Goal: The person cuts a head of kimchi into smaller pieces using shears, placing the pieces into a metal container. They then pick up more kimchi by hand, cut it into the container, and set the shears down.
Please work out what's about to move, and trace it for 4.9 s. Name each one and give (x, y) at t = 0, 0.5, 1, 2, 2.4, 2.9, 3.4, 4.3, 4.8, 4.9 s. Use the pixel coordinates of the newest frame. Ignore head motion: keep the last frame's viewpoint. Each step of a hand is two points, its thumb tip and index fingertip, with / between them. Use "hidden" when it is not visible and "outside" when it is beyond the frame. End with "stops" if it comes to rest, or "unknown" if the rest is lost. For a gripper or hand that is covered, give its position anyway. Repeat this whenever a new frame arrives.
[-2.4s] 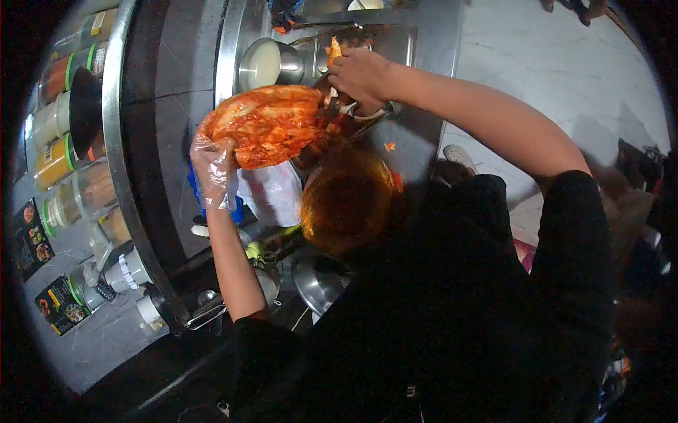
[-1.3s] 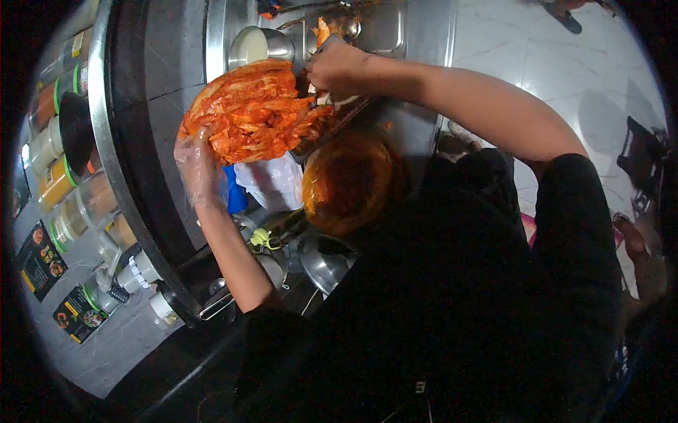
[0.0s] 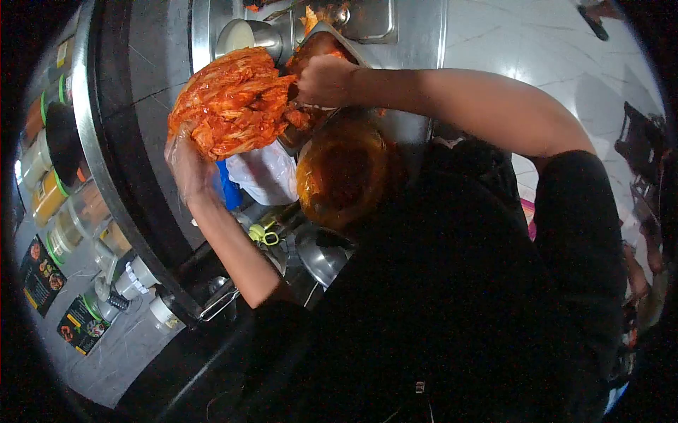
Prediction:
kitchen shears with cream handles: (296, 98) (360, 95) (297, 84) (292, 118) (293, 114) (338, 101) (306, 41) (301, 32) (289, 61) (291, 69)
left hand: (190, 122)/(191, 109) (189, 119)/(191, 112) (198, 116)/(199, 109) (212, 123)/(205, 111) (209, 123)/(204, 110) (209, 123)/(200, 107) (211, 121)/(201, 101) (205, 120)/(197, 100) (204, 120)/(201, 97) (207, 118)/(203, 97)
right hand: (319, 97)/(317, 91) (380, 92)/(379, 66) (321, 82)/(326, 79) (277, 114)/(303, 148) (276, 106)/(295, 144) (339, 115)/(345, 103) (311, 26)/(307, 13) (324, 38)/(312, 19) (301, 54)/(294, 39) (297, 56)/(292, 45)

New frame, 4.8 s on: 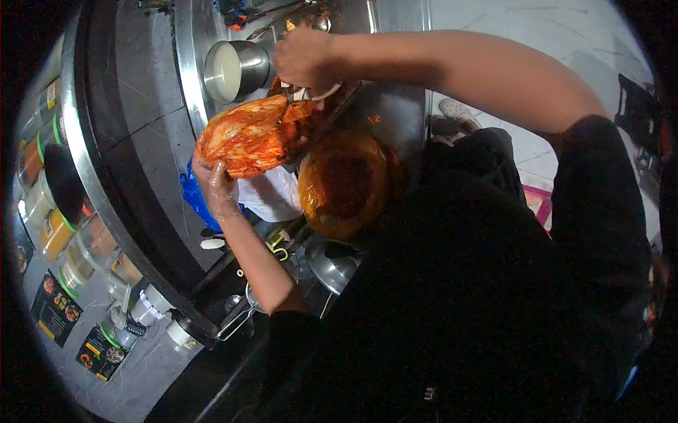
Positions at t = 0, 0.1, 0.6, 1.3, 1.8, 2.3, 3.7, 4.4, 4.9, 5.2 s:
head of kimchi: (246, 137) (250, 135) (244, 140) (247, 141) (239, 146) (238, 135) (231, 149) (230, 155) (242, 167) (236, 158)
kitchen shears with cream handles: (299, 94) (300, 102) (305, 86) (309, 100) (338, 133) (322, 198) (318, 190) (318, 184) (299, 156) (328, 186)
left hand: (222, 158)/(212, 131) (225, 155)/(214, 130) (215, 166)/(206, 140) (216, 164)/(206, 143) (213, 171)/(204, 153) (208, 151)/(210, 135) (197, 166)/(203, 150) (193, 172)/(199, 153) (199, 186)/(208, 164) (199, 178)/(206, 157)
right hand: (310, 87)/(303, 72) (306, 88)/(301, 77) (306, 69)/(302, 58) (329, 84)/(326, 79) (351, 130)/(349, 116) (326, 205)/(324, 222) (314, 204)/(327, 212) (310, 187)/(319, 206) (288, 153)/(298, 178) (328, 197)/(325, 208)

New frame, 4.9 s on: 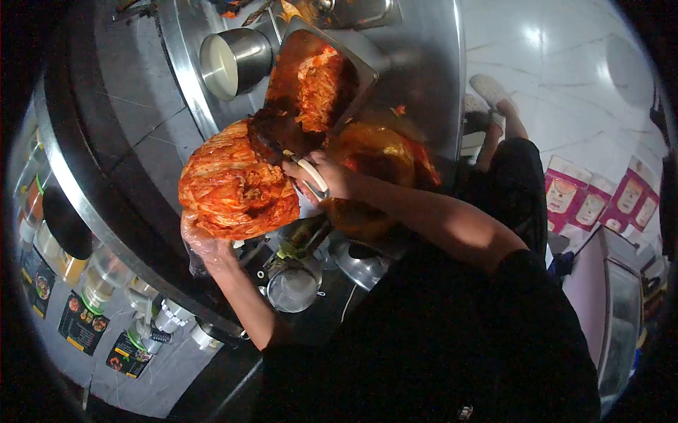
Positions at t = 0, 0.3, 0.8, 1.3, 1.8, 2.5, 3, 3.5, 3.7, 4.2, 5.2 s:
head of kimchi: (237, 182) (229, 173) (240, 150) (249, 150) (255, 152) (257, 157) (263, 153) (261, 154) (260, 155) (273, 155) (280, 163)
kitchen shears with cream handles: (300, 166) (341, 195) (309, 209) (317, 201) (323, 193) (328, 202) (318, 184) (331, 187) (330, 183) (317, 165) (340, 159)
left hand: (191, 213)/(200, 183) (189, 203)/(197, 176) (207, 173)/(215, 148) (217, 172)/(225, 150) (219, 172)/(229, 149) (227, 174)/(233, 154) (240, 178)/(242, 155) (236, 176)/(237, 154) (239, 178)/(238, 154) (258, 184)/(252, 155) (287, 184)/(264, 153)
right hand: (284, 166)/(301, 192) (341, 210)/(339, 219) (303, 213)/(312, 232) (303, 207)/(325, 214) (316, 212)/(328, 220) (319, 220)/(338, 226) (313, 201)/(329, 209) (329, 214)/(324, 200) (318, 201)/(333, 205) (300, 179)/(311, 182) (317, 167)/(355, 187)

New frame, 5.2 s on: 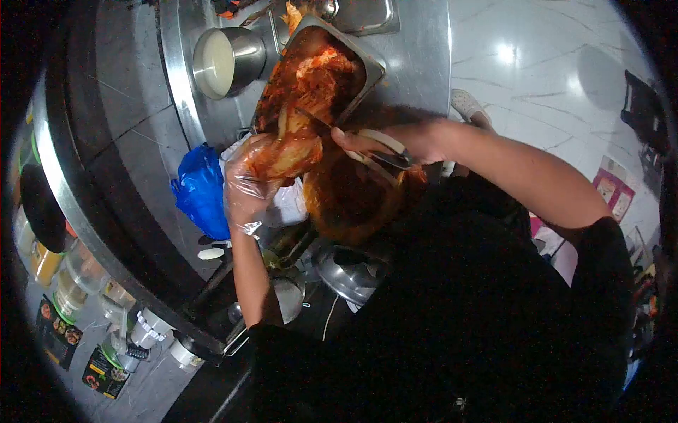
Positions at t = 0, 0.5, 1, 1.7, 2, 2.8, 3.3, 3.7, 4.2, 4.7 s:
head of kimchi: (284, 151) (276, 151) (272, 140) (244, 150) (251, 145) (245, 144) (255, 143) (254, 142) (256, 135) (258, 133)
kitchen shears with cream handles: (355, 141) (378, 123) (313, 98) (294, 74) (312, 110) (312, 71) (312, 116) (331, 111) (308, 124) (306, 120)
left hand: (289, 173)/(268, 140) (282, 172)/(264, 142) (268, 176)/(245, 152) (234, 167)/(218, 149) (238, 163)/(225, 145) (226, 153)/(219, 136) (244, 141)/(235, 128) (236, 152)/(238, 135) (238, 146)/(234, 135) (236, 143)/(238, 133)
right hand: (337, 143)/(364, 171) (382, 145)/(407, 118) (313, 70)/(312, 62) (313, 66)/(302, 40) (316, 102)/(291, 77) (338, 55)/(337, 27) (330, 103)/(331, 91) (332, 94)/(337, 87) (309, 99)/(304, 89) (319, 102)/(325, 98)

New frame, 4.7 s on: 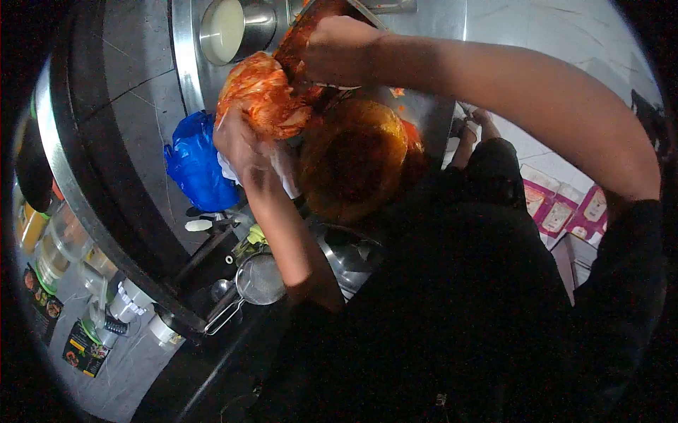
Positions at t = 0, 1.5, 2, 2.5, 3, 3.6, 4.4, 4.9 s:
head of kimchi: (262, 95) (251, 94) (246, 101) (251, 107) (254, 110) (255, 99) (249, 108) (243, 109)
kitchen shears with cream handles: (315, 84) (327, 156) (332, 164) (311, 144) (307, 140) (316, 139) (334, 112) (366, 148)
left hand: (238, 102)/(240, 94) (229, 104)/(234, 89) (219, 114)/(224, 101) (220, 118)/(227, 104) (223, 119)/(232, 104) (324, 63)/(326, 50) (319, 62)/(322, 48) (219, 128)/(229, 109)
right hand: (330, 67)/(336, 64) (326, 183)/(337, 179) (332, 209)/(311, 177) (297, 160)/(301, 153) (297, 159)/(307, 156) (345, 149)/(350, 141) (342, 128)/(351, 125) (358, 172)/(351, 165)

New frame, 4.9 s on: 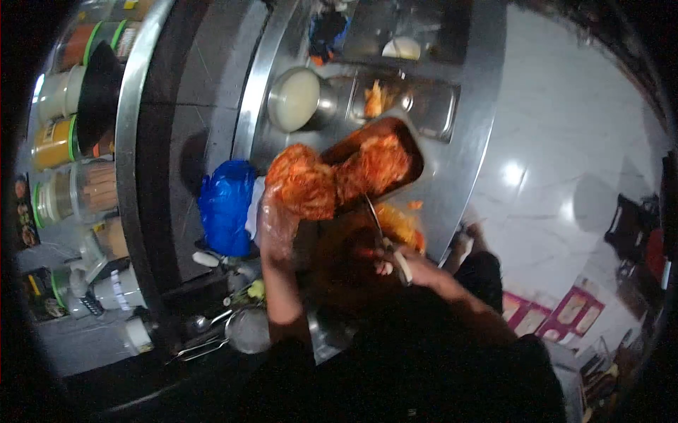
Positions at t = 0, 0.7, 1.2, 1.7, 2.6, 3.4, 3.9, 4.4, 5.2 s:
kitchen shears with cream handles: (387, 244) (349, 219) (345, 220) (358, 252) (354, 241) (356, 243) (356, 240) (366, 255) (358, 240)
left hand: (279, 189)/(288, 176) (283, 187)/(290, 176) (293, 196)/(297, 180) (272, 186)/(283, 176) (258, 188)/(270, 177) (267, 192)/(280, 182) (275, 198)/(274, 185) (281, 197)/(274, 178) (295, 189)/(295, 178)
right hand: (377, 262)/(370, 255) (346, 241)/(340, 227) (337, 231)/(339, 236) (355, 259)/(348, 266) (346, 248)/(347, 262) (351, 260)/(352, 261) (349, 245)/(354, 267) (355, 269)/(350, 267) (356, 262)/(345, 250)

